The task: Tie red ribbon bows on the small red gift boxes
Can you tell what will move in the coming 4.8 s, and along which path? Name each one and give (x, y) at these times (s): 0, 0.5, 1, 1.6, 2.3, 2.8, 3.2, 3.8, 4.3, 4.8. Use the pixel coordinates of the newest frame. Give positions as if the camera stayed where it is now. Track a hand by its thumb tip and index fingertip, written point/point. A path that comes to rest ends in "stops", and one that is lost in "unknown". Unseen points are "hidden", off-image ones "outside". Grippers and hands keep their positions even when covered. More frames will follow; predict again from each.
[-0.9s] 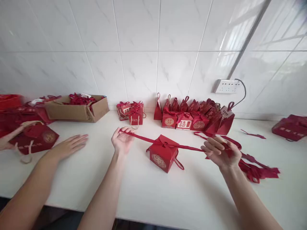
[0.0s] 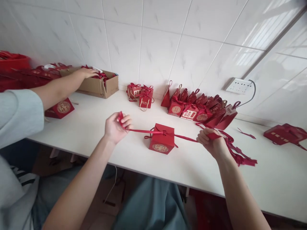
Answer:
small red gift box with cord handles: (162, 139) (161, 152) (161, 156) (160, 156) (167, 165) (170, 168) (169, 166) (161, 160) stops
red satin ribbon: (163, 133) (161, 145) (161, 149) (161, 150) (169, 150) (173, 140) (164, 153) (162, 151) (160, 152) (163, 154)
left hand: (123, 114)/(116, 121) (137, 136)/(133, 143) (152, 150)/(144, 155) (146, 152)/(142, 152) (165, 113)/(162, 125) (170, 113)/(175, 106) (125, 98)/(125, 115) (145, 155)/(154, 153) (155, 152)/(156, 156) (158, 151)/(158, 156)
right hand: (203, 129)/(212, 138) (189, 139)/(186, 146) (175, 153)/(178, 160) (182, 153)/(181, 156) (193, 117)/(194, 120) (191, 113)/(198, 98) (273, 108)/(249, 98) (170, 151)/(165, 154) (164, 151)/(164, 157) (168, 153)/(166, 155)

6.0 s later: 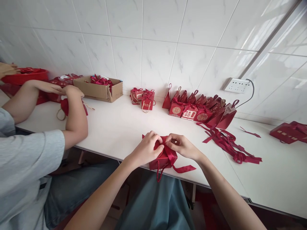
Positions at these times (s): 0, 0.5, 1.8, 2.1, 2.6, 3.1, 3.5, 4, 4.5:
red satin ribbon: (165, 146) (164, 147) (144, 133) (143, 132) (149, 132) (150, 135) (152, 137) (159, 134) (168, 127)
left hand: (162, 145)/(161, 145) (159, 142)/(159, 145) (123, 109)/(131, 114) (124, 107)/(133, 108) (136, 100)/(142, 97) (135, 100)/(141, 99) (132, 100)/(137, 97) (138, 98)/(141, 95) (154, 99)/(155, 103)
right hand: (166, 143)/(167, 146) (165, 146)/(167, 149) (162, 142)/(168, 148) (164, 138)/(170, 146) (174, 130)/(171, 135) (178, 122)/(175, 129) (176, 107)/(170, 113) (184, 103)/(185, 108) (191, 103)/(190, 107)

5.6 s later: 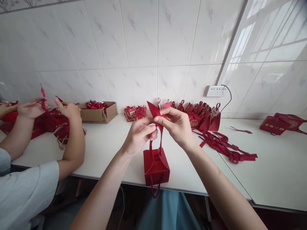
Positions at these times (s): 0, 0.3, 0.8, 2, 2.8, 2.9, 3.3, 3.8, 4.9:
red satin ribbon: (157, 125) (156, 125) (153, 135) (157, 143) (158, 157) (157, 158) (157, 158) (157, 160) (151, 156)
left hand: (161, 124)/(161, 124) (157, 120)/(158, 122) (156, 124)/(156, 127) (128, 139)/(128, 141) (138, 157)/(137, 157) (143, 157)/(141, 162) (147, 159)/(139, 168) (144, 161)/(136, 166) (147, 161)/(146, 160)
right hand: (154, 117)/(156, 117) (158, 114)/(164, 99) (156, 136)/(156, 124) (189, 132)/(194, 123) (178, 154)/(178, 158) (172, 153)/(173, 161) (168, 158)/(173, 165) (171, 159)/(178, 165) (157, 154)/(152, 155)

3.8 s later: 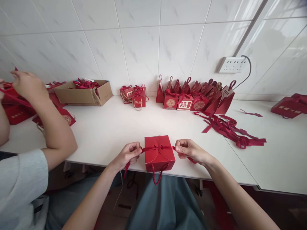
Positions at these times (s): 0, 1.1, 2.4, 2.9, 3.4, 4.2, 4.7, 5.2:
small red gift box with cord handles: (159, 153) (160, 160) (164, 161) stops
red satin ribbon: (158, 148) (151, 143) (152, 140) (154, 140) (154, 139) (155, 141) stops
left hand: (143, 148)/(134, 152) (146, 150)/(145, 148) (142, 145)/(145, 146) (153, 140)/(154, 147) (152, 136)/(152, 142) (157, 134)/(153, 135) (157, 134)/(153, 137) (155, 146)/(157, 146)
right hand: (175, 147)/(181, 152) (158, 142)/(153, 143) (157, 139)/(155, 140) (157, 140)/(154, 139) (157, 141)/(154, 142) (156, 141)/(154, 141) (156, 143)/(152, 143) (159, 142)/(157, 142)

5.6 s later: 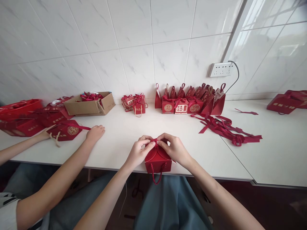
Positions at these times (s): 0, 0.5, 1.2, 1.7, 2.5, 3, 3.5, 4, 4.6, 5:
red satin ribbon: (155, 141) (156, 141) (157, 145) (159, 150) (158, 149) (158, 153) (155, 153) (151, 149) (153, 146) (155, 146)
left hand: (154, 143)/(156, 148) (157, 142)/(156, 149) (159, 147)/(158, 150) (153, 156)/(152, 153) (150, 154)/(142, 162) (145, 156)/(140, 165) (147, 154)/(142, 162) (146, 152)/(147, 153) (148, 150)/(150, 154) (154, 144)/(156, 146)
right hand: (158, 141)/(156, 143) (160, 143)/(158, 142) (161, 152)/(160, 148) (182, 148)/(181, 146) (168, 145)/(175, 156) (174, 154)/(179, 160) (157, 147)/(154, 151) (157, 148)/(154, 149) (157, 147)/(154, 147) (157, 149)/(153, 152)

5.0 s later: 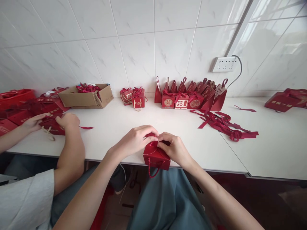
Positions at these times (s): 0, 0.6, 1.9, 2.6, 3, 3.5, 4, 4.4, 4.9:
red satin ribbon: (155, 139) (157, 142) (160, 140) (159, 142) (158, 144) (155, 145) (158, 146) stops
left hand: (154, 137)/(157, 139) (155, 140)/(155, 142) (157, 138)/(159, 145) (150, 139)/(151, 148) (149, 143)/(149, 148) (148, 145)/(149, 151) (146, 146)/(147, 153) (150, 144)/(146, 155) (148, 145)/(143, 156)
right hand: (157, 142)/(153, 145) (159, 141)/(161, 136) (162, 144)/(161, 144) (180, 139)/(171, 144) (170, 141)/(178, 153) (163, 141)/(171, 152) (170, 141)/(177, 151) (169, 141)/(176, 151) (171, 140)/(178, 151)

